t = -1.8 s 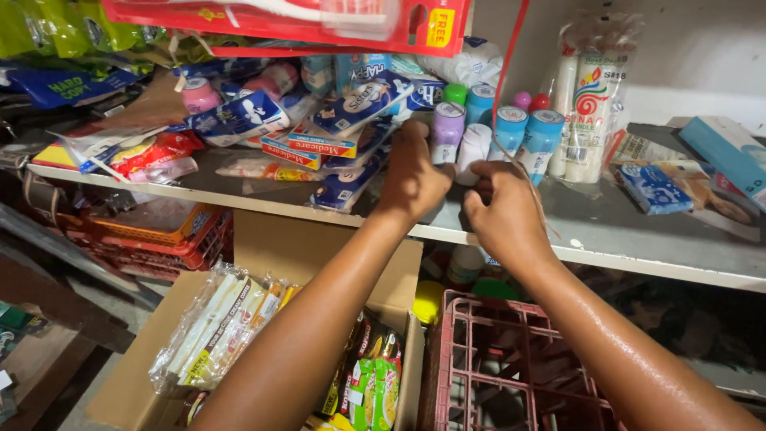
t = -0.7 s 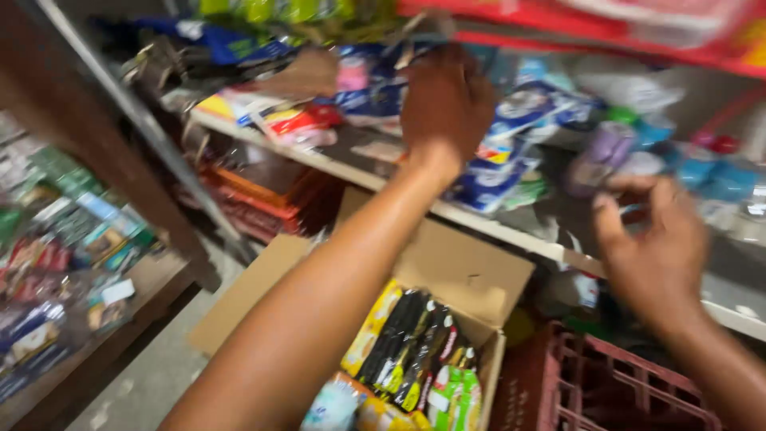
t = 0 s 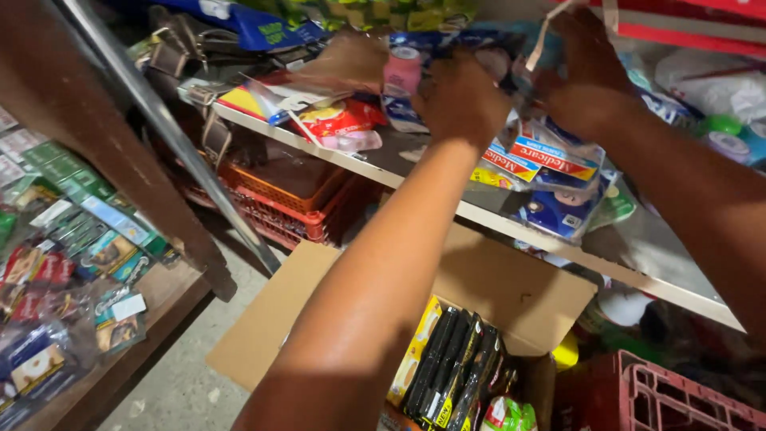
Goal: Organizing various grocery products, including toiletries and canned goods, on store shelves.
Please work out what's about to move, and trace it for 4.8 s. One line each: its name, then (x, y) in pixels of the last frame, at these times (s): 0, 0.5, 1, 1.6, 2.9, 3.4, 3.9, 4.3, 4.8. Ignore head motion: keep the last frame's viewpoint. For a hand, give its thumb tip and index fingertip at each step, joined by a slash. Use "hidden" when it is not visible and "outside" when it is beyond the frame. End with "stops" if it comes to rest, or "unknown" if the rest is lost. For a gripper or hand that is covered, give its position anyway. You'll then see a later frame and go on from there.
pink powder bottle: hidden (487, 76) (646, 86) outside outside outside stops
blue powder bottle: (542, 57) (538, 60) (733, 91) outside outside hidden hidden hidden hidden
left hand: (494, 87)/(464, 60) (483, 91)/(463, 64) (685, 89)/(678, 64) outside outside/(762, 256) (688, 174)/(715, 137) (421, 80)/(404, 16) (407, 99)/(398, 55) (402, 103)/(385, 61)
right hand: (544, 78)/(557, 30) (523, 85)/(551, 36) (695, 114)/(728, 64) outside outside outside (540, 139)/(549, 116) (437, 115)/(443, 81) (441, 131)/(456, 104)

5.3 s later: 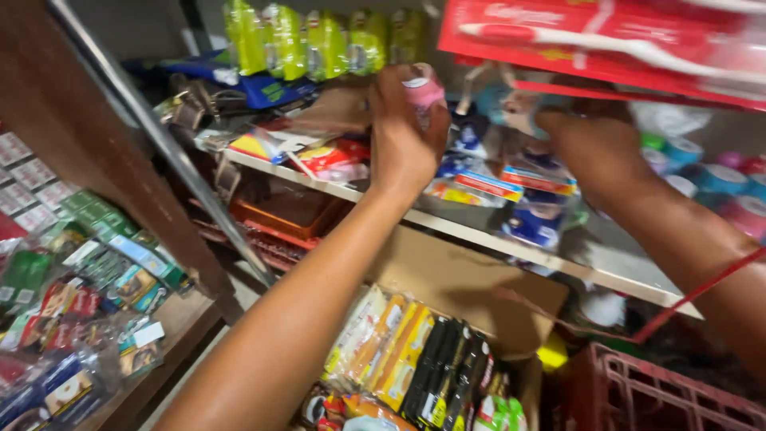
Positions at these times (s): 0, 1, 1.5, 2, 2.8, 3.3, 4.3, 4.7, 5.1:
pink powder bottle: (424, 99) (667, 221) (651, 213) (647, 200) stops
blue powder bottle: (545, 115) (724, 239) (699, 236) (693, 214) stops
light blue and orange tube: hidden hidden hidden hidden hidden hidden (514, 130) (617, 209) outside
dark blue Sisters pad packet: hidden hidden hidden hidden hidden hidden (443, 210) (408, 200) (408, 200)
left hand: (435, 105)/(412, 68) (671, 231)/(660, 181) (642, 248)/(631, 174) (634, 230)/(618, 185) (620, 240)/(599, 219) (438, 125)/(437, 117) (538, 122)/(533, 84) (590, 144)/(576, 125) outside
right hand: (537, 119)/(541, 116) (703, 266)/(762, 249) (700, 272)/(724, 264) (691, 282)/(697, 257) (667, 295)/(675, 259) (659, 296)/(672, 268) (493, 171)/(503, 141) (598, 221)/(595, 203) outside

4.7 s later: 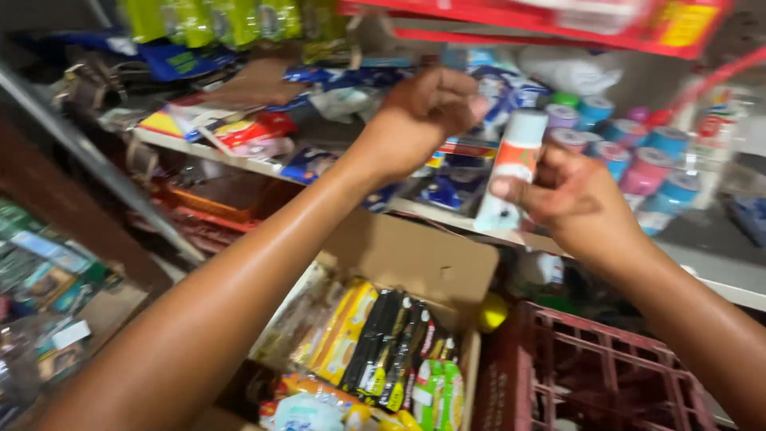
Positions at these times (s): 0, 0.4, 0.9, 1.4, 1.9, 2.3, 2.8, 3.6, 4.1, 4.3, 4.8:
light blue and orange tube: (511, 171) (759, 205) (759, 208) (685, 205) (686, 215) (686, 215) (686, 215) (686, 215) hidden hidden hidden
left hand: (486, 105)/(478, 87) (688, 191)/(665, 181) (684, 224)/(659, 224) (642, 262)/(626, 256) (639, 259)/(621, 255) (636, 261)/(617, 256) (630, 257)/(612, 252) unknown
right hand: (499, 186)/(500, 168) (733, 223)/(720, 188) outside (695, 216)/(686, 209) (700, 223)/(690, 214) (698, 233)/(682, 222) (710, 238)/(697, 223) (721, 275)/(704, 258) unknown

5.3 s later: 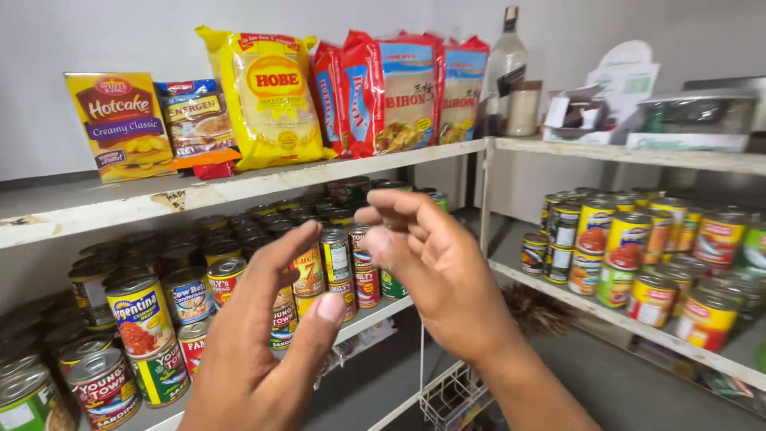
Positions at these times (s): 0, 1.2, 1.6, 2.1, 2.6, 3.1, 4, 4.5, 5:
left hand: (335, 304)/(311, 233) (458, 420)/(435, 244) outside/(437, 279) outside/(762, 383) outside outside outside outside outside/(751, 213)
right hand: (381, 238)/(373, 202) outside/(676, 164) outside/(717, 225) outside outside outside outside outside outside

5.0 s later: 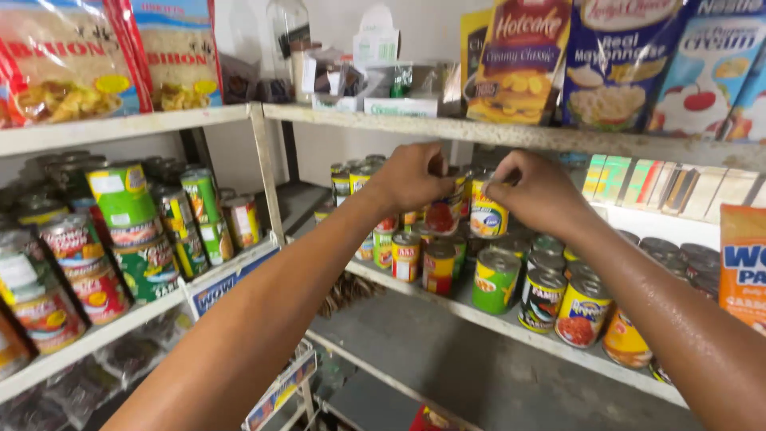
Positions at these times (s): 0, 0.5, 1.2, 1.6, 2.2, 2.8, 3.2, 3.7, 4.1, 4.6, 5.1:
yellow Argentina corned beef can: (444, 204) (390, 216) (388, 213) (390, 212) (393, 205) (408, 202) (411, 204) (418, 199) (420, 199) (415, 201) (332, 192)
yellow labelled can: (488, 208) (444, 208) (433, 205) (439, 202) (436, 196) (452, 194) (441, 198) hidden hidden hidden hidden
left hand: (452, 184)/(437, 175) (412, 211)/(403, 199) (407, 209)/(403, 194) (404, 207)/(403, 196) (411, 200)/(412, 184) (428, 201)/(428, 182) (426, 199)/(430, 176) (427, 202)/(431, 173) (424, 199)/(428, 172) (437, 198)/(441, 171) (453, 254)/(462, 228)
right hand: (489, 186)/(502, 179) (445, 191)/(459, 185) (431, 193)/(442, 189) (441, 190)/(448, 185) (447, 195)/(446, 183) (465, 189)/(470, 183) (481, 202)/(487, 197) (479, 202)/(485, 195) (492, 206)/(498, 200) (532, 207)/(537, 200) (513, 249)/(514, 248)

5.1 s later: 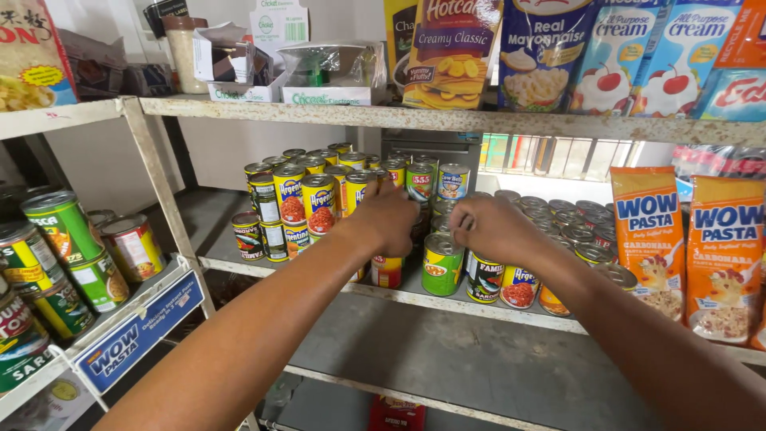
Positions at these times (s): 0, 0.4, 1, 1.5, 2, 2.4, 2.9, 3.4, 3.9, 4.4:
black Family sardines can: (485, 278) (480, 274) (455, 270) (250, 216) (212, 191) (217, 191) (220, 194) (217, 195) (228, 197) (233, 196)
left hand: (402, 245)/(405, 218) (405, 256)/(415, 231) (467, 261)/(433, 215) (283, 211)/(255, 181) (240, 188)/(211, 161) (247, 187)/(224, 166) (251, 215)/(227, 190) (252, 218)/(230, 199) (254, 224)/(237, 210) (256, 224)/(238, 208)
right hand: (459, 232)/(459, 230) (477, 270)/(486, 247) (454, 240)/(470, 221) (267, 199)/(263, 192) (237, 186)/(223, 174) (237, 192)/(229, 185) (241, 201)/(233, 186) (238, 213)/(232, 192) (241, 179)/(231, 165) (249, 189)/(238, 174)

